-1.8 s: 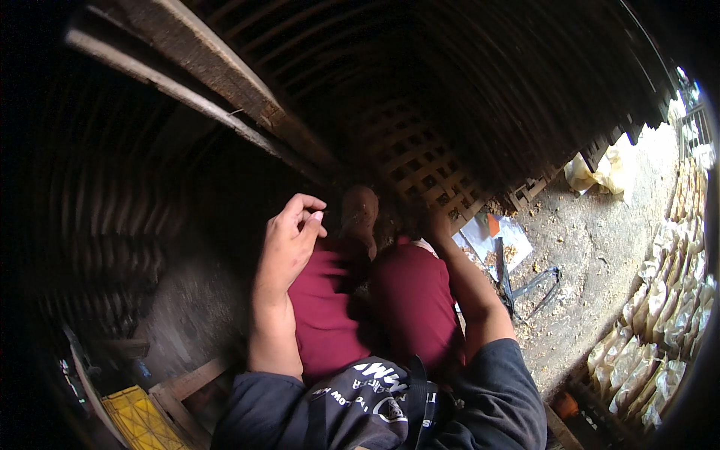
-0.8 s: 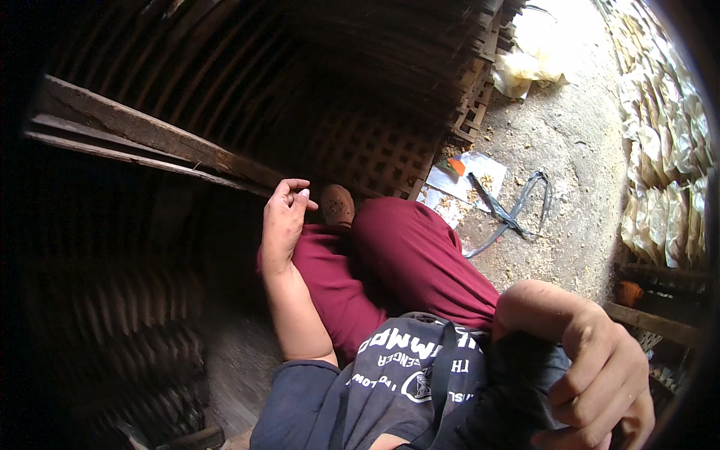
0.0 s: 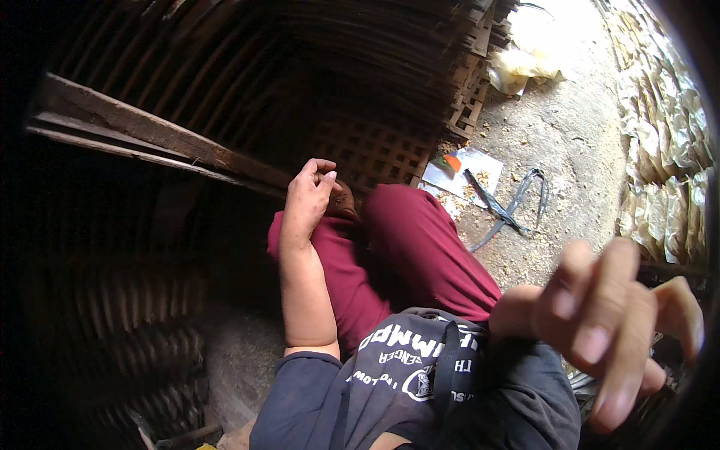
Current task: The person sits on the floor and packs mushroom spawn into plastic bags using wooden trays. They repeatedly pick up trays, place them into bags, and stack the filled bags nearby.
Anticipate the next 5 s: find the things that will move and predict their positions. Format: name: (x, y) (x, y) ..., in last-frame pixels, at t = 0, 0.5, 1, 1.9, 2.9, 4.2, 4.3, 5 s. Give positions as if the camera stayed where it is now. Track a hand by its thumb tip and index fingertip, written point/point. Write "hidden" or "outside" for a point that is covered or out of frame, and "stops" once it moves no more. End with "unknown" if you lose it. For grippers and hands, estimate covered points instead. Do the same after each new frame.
clear plastic sheet: (520, 67) (520, 67) (520, 67) (520, 67) (534, 57) (557, 132) (558, 129) (567, 97)
yellowish translucent plastic sheet: (538, 61) (538, 61) (538, 61) (538, 61) (551, 57) (564, 114) (565, 112) (538, 87)
left hand: (333, 173)/(333, 166) (349, 176)/(348, 170) (356, 161)/(353, 149) (355, 170)/(353, 170) (351, 168)/(337, 155) (379, 170)/(371, 149) (379, 170)/(370, 149) (397, 155)/(388, 136)
right hand: (602, 420)/(643, 421) (502, 421)/(542, 418) (549, 189)/(520, 170) (504, 274)/(504, 274) (510, 78)/(509, 77) (544, 177)/(552, 176) (542, 156)/(553, 150) (601, 105)/(601, 103)

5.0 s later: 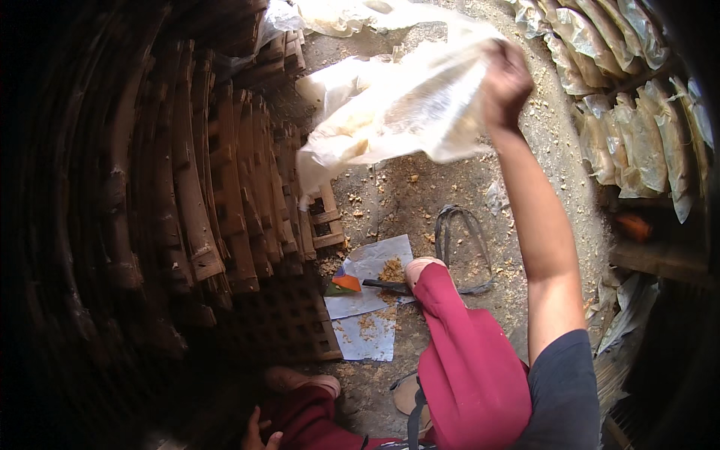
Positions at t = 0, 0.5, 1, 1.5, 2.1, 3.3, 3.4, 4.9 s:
clear plastic sheet: (422, 107) (450, 182) (429, 198) (425, 182) (452, 225) (426, 196) (426, 197) (447, 184)
yellowish translucent plastic sheet: (360, 129) (409, 124) stops
left hand: (279, 434)/(257, 408) (286, 425)/(266, 398) (352, 353)/(336, 328) (388, 238)/(385, 225) (385, 273)/(394, 263) (335, 214)/(336, 216) (334, 214)/(335, 216) (362, 168)/(341, 158)
right hand: (491, 51)/(487, 46) (439, 260)/(439, 250) (465, 180)/(462, 170) (491, 135)/(495, 135) (527, 263)/(531, 259) (501, 188)/(498, 176) (503, 187)/(499, 176) (519, 193)/(531, 188)

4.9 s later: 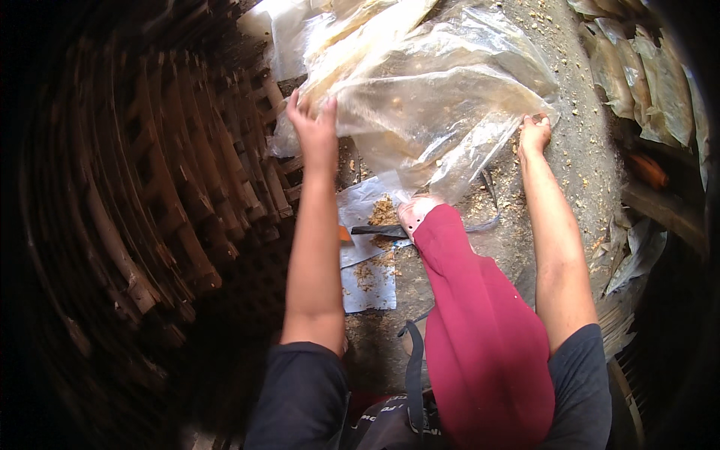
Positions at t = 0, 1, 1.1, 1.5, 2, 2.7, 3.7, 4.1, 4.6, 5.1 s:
clear plastic sheet: (439, 107) (436, 101) (432, 105) (435, 110) (416, 128) (391, 142) (360, 437) (267, 444) (308, 379) (195, 399)
left hand: (328, 101)/(301, 94) (370, 150)/(370, 157) (367, 152)/(368, 157) (355, 157)/(358, 160) (324, 177)/(326, 182) (293, 200)/(291, 182) outside outside (285, 425)/(279, 420) outside
right hand: (525, 116)/(537, 111) (448, 172)/(467, 145) (502, 162)/(530, 158) (488, 150)/(513, 138) (507, 155)/(527, 147) (546, 158)/(569, 166) (343, 215)/(328, 206) (301, 351)/(289, 333) (236, 309)/(217, 296) (159, 339)/(158, 333)

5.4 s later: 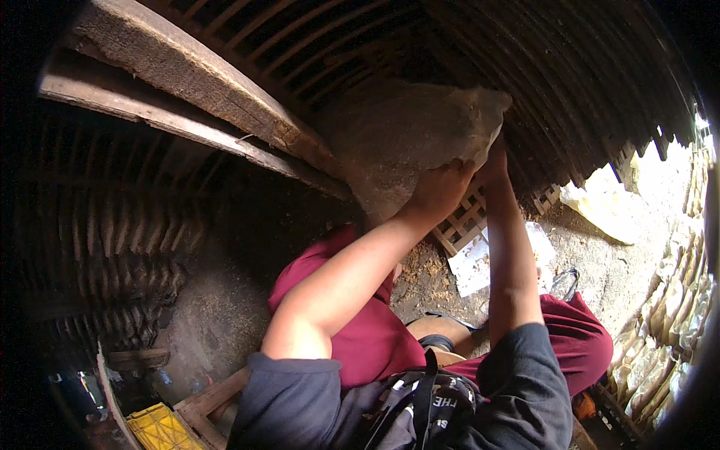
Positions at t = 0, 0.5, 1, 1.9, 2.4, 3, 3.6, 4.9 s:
woven bamboo lattice tray: (433, 186) (433, 186) (433, 186) (433, 186) (436, 179) (447, 202) (542, 340) outside
clear plastic sheet: (405, 141) (410, 155) (423, 147) (438, 166) (444, 174) (457, 202) (554, 349) outside
left hand: (462, 177)/(467, 164) (452, 223)/(454, 201) (427, 224)/(428, 208) (425, 215)/(428, 200) (429, 192)/(432, 170) (452, 146)/(453, 122) (479, 219)/(494, 207) (583, 256)/(590, 251)
right hand: (503, 128)/(485, 112) (474, 176)/(476, 167) (498, 184)/(504, 177) (477, 230)/(487, 234) (480, 226)/(463, 223) (480, 258)/(475, 248) (542, 441)/(549, 416) outside

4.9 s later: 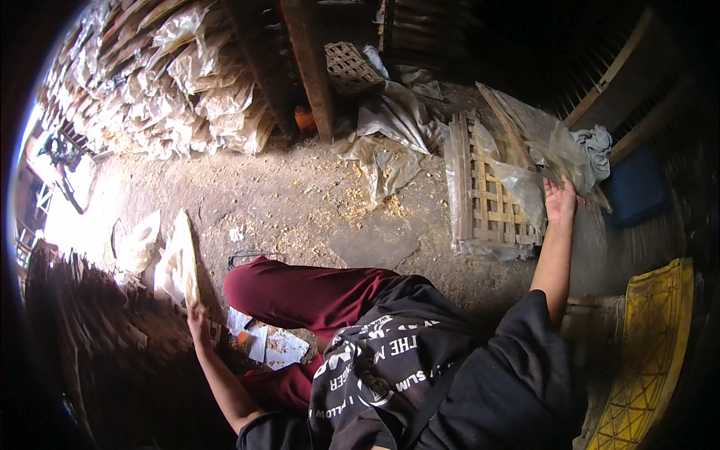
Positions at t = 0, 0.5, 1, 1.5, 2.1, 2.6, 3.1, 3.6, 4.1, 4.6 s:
woven bamboo lattice tray: (540, 144) (454, 113) (319, 174) (246, 195) (257, 205) (249, 217) (262, 211) (314, 189) (402, 138) (464, 160)
clear plastic sheet: (543, 137) (456, 111) (326, 166) (253, 183) (263, 194) (253, 205) (264, 203) (317, 181) (405, 136) (469, 155)
clear plastic sheet: (512, 180) (512, 180) (512, 180) (513, 157) (497, 167) (493, 167) (491, 171) (494, 171) (494, 171) hidden
left hand: (203, 308)/(199, 300) (343, 167)/(343, 156) (261, 220)/(270, 215) (230, 267)/(233, 260) (234, 272)/(233, 266) (236, 282)/(231, 275) (239, 281)/(231, 275) (259, 252)/(248, 246) (371, 166)/(360, 160) (439, 176)/(439, 166)
right hand: (562, 174)/(557, 170) (508, 165)/(498, 157) (455, 190)/(450, 186) (518, 186)/(519, 183) (504, 187)/(524, 184) (480, 208)/(479, 196) (470, 206)/(479, 193) (465, 222)/(471, 206) (526, 188)/(494, 181) (518, 222)/(509, 214)

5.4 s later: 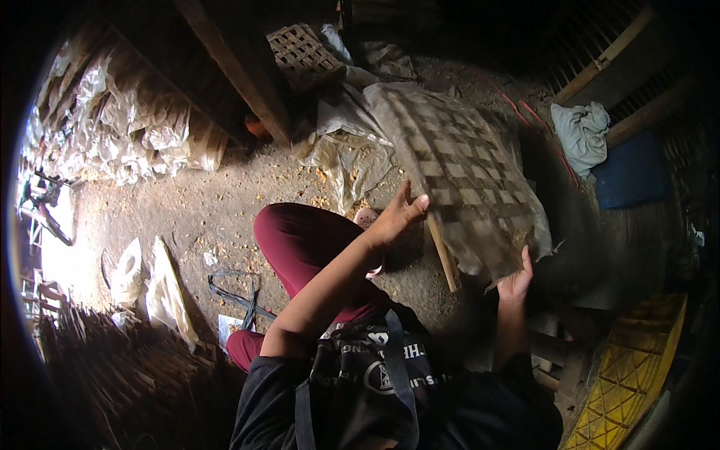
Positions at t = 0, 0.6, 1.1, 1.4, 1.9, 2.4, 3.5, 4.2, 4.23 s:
woven bamboo lattice tray: (461, 180) (497, 170) (490, 173) (483, 179) (479, 177) hidden hidden hidden hidden
clear plastic sheet: (465, 177) (496, 166) (491, 170) (484, 176) (477, 174) hidden hidden hidden hidden
left hand: (425, 196)/(410, 180) (195, 287)/(210, 257) (193, 341)/(193, 311) (194, 355)/(191, 325) (212, 440)/(198, 428) outside (252, 441)/(241, 441) (246, 424)/(232, 423) (246, 424)/(232, 422)
right hand: (526, 247)/(512, 233) (518, 230)/(508, 220) (513, 236)/(504, 227) (505, 239)/(496, 231) (489, 232)/(491, 233) (390, 229)/(397, 223) (93, 413)/(91, 418) (110, 276)/(105, 262) (124, 267)/(117, 254)

